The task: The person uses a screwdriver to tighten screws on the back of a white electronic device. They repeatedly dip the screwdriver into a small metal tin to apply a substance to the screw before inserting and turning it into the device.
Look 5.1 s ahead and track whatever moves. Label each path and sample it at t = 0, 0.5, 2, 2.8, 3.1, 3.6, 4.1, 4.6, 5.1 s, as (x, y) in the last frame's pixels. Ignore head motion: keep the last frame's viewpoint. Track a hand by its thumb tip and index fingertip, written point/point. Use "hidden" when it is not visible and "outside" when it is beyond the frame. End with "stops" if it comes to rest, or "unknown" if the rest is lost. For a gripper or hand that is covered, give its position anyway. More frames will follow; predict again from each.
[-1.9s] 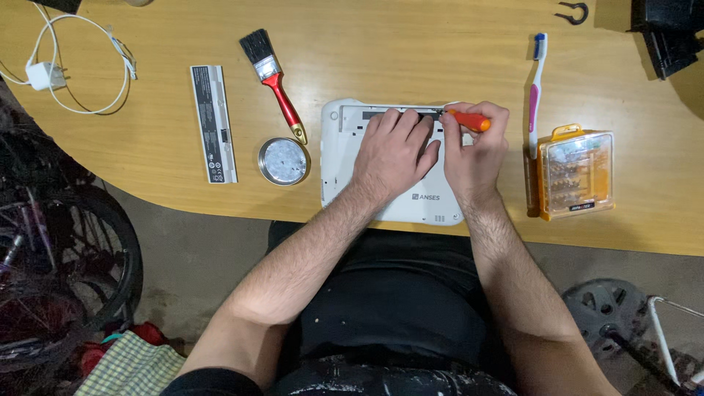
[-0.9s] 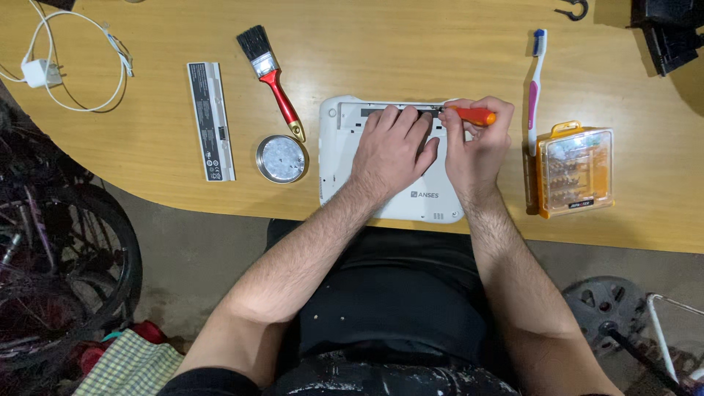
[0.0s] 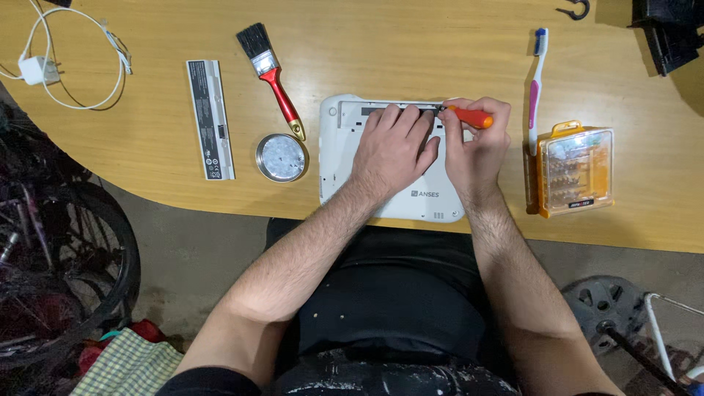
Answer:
orange-handled screwdriver: (468, 116) (465, 119) (444, 108) stops
right hand: (450, 108)/(471, 106) (448, 111)/(468, 112) (466, 112)/(470, 122) (462, 116)/(470, 118) (463, 121)/(472, 119) (459, 111)/(471, 118) (452, 112)/(466, 110) (454, 112)/(474, 114) (461, 113)/(468, 116)

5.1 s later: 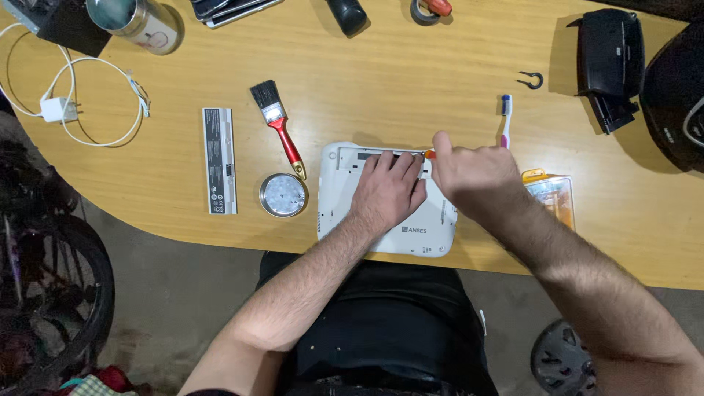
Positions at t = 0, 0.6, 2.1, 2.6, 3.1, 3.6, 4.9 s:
orange-handled screwdriver: (431, 154) (431, 155) (429, 155) (431, 154) (431, 153) (430, 154) (395, 214)
left hand: (422, 179)/(418, 158) (422, 178)/(419, 159) (422, 177)/(418, 158) (422, 180)/(419, 158) (423, 179)/(419, 159) (423, 179)/(419, 158) (312, 215)/(258, 174)
right hand: (445, 160)/(451, 163) (441, 161)/(450, 160) (438, 152)/(453, 161) (441, 152)/(451, 160) (439, 151)/(453, 161) (433, 155)/(446, 155) (412, 202)/(396, 204)

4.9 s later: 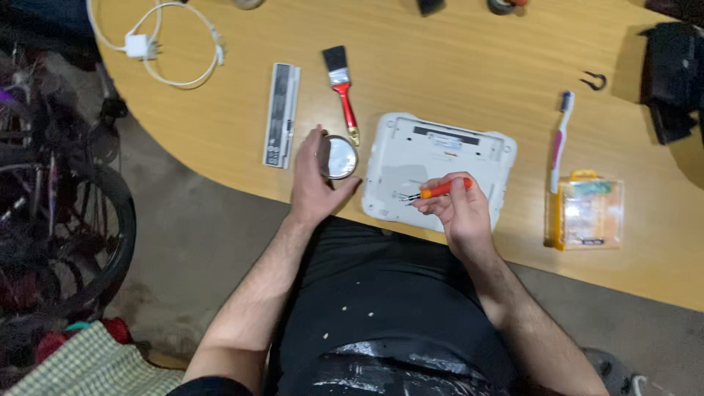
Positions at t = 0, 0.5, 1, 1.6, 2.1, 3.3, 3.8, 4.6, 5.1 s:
orange-handled screwdriver: (440, 190) (364, 149) (354, 146) (353, 146) (352, 148) (450, 191) (428, 198) (395, 207) (391, 207)
small round metal tin: (337, 157) (336, 157) (334, 158) (335, 158) (334, 157) (316, 115) stops
left hand: (358, 181)/(318, 131) (353, 176)/(316, 131) (352, 176)/(317, 131) (351, 176)/(318, 132) (350, 175)/(319, 132) (325, 135)/(328, 101) (341, 184)/(344, 176) (355, 205)/(357, 191) (361, 215)/(359, 209)
right hand: (460, 179)/(442, 181) (355, 152)/(365, 139) (346, 152)/(354, 141) (345, 155)/(352, 142) (345, 157)/(351, 143) (437, 194)/(454, 183) (418, 202)/(434, 189) (386, 211)/(393, 196) (382, 211)/(386, 197)

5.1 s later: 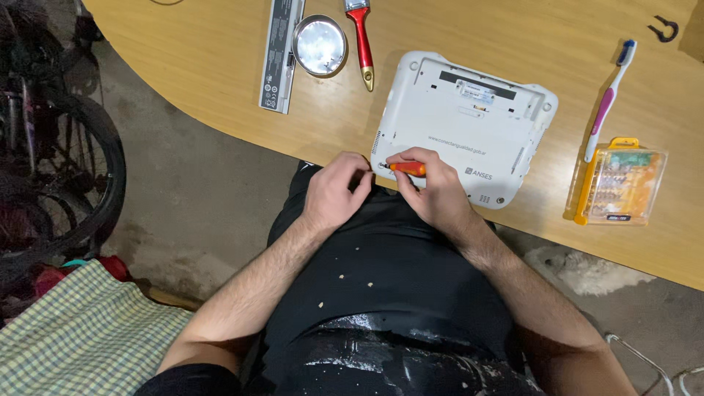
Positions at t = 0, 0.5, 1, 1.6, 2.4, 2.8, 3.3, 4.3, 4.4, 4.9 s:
orange-handled screwdriver: (406, 167) (404, 164) (398, 170) (397, 169) (384, 170) stops
right hand: (395, 171)/(402, 155) (394, 167)/(401, 154) (391, 172)/(394, 161) (389, 170)/(393, 163) (395, 168)/(400, 173) (392, 160)/(406, 175) (392, 167)/(405, 171) stops

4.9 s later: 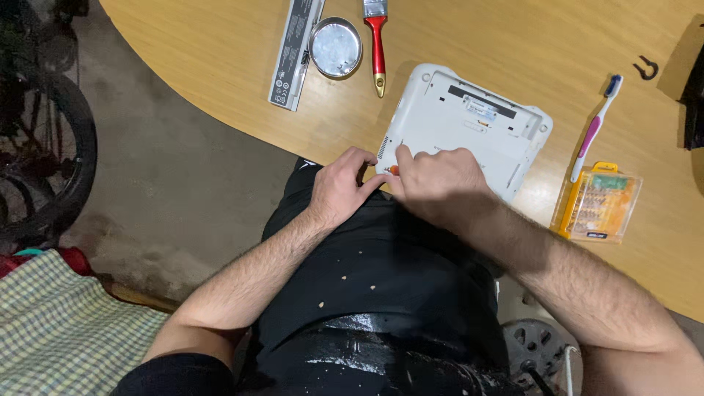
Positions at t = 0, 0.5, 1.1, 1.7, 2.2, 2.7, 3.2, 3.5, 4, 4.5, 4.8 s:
right hand: (402, 172)/(416, 171) (399, 168)/(416, 175) (399, 170)/(419, 168) (399, 178)/(407, 169) (408, 175)/(408, 183) stops

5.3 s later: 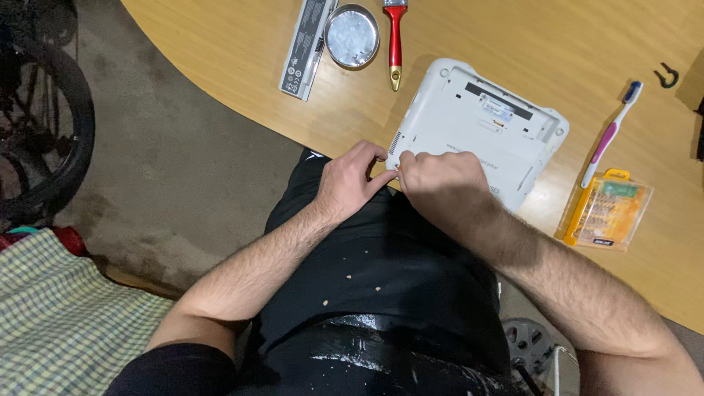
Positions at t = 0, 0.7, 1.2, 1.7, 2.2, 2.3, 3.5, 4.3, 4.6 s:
orange-handled screwdriver: (399, 169) hidden hidden hidden hidden hidden (419, 63) (398, 41) (431, 45)
left hand: (395, 173)/(384, 158) (390, 172)/(384, 159) (392, 175)/(384, 158) (394, 174)/(384, 158) (393, 173)/(386, 158) (392, 172)/(385, 158) (366, 91)/(356, 72) (366, 72)/(355, 53) (365, 68)/(357, 53)
right hand: (406, 165)/(421, 180) (416, 169)/(416, 186) (409, 167)/(413, 179) (408, 181)/(417, 172) (410, 166)/(414, 187) (410, 167)/(414, 186) (425, 56)/(419, 51) (392, 39)/(396, 32) (438, 37)/(435, 31)

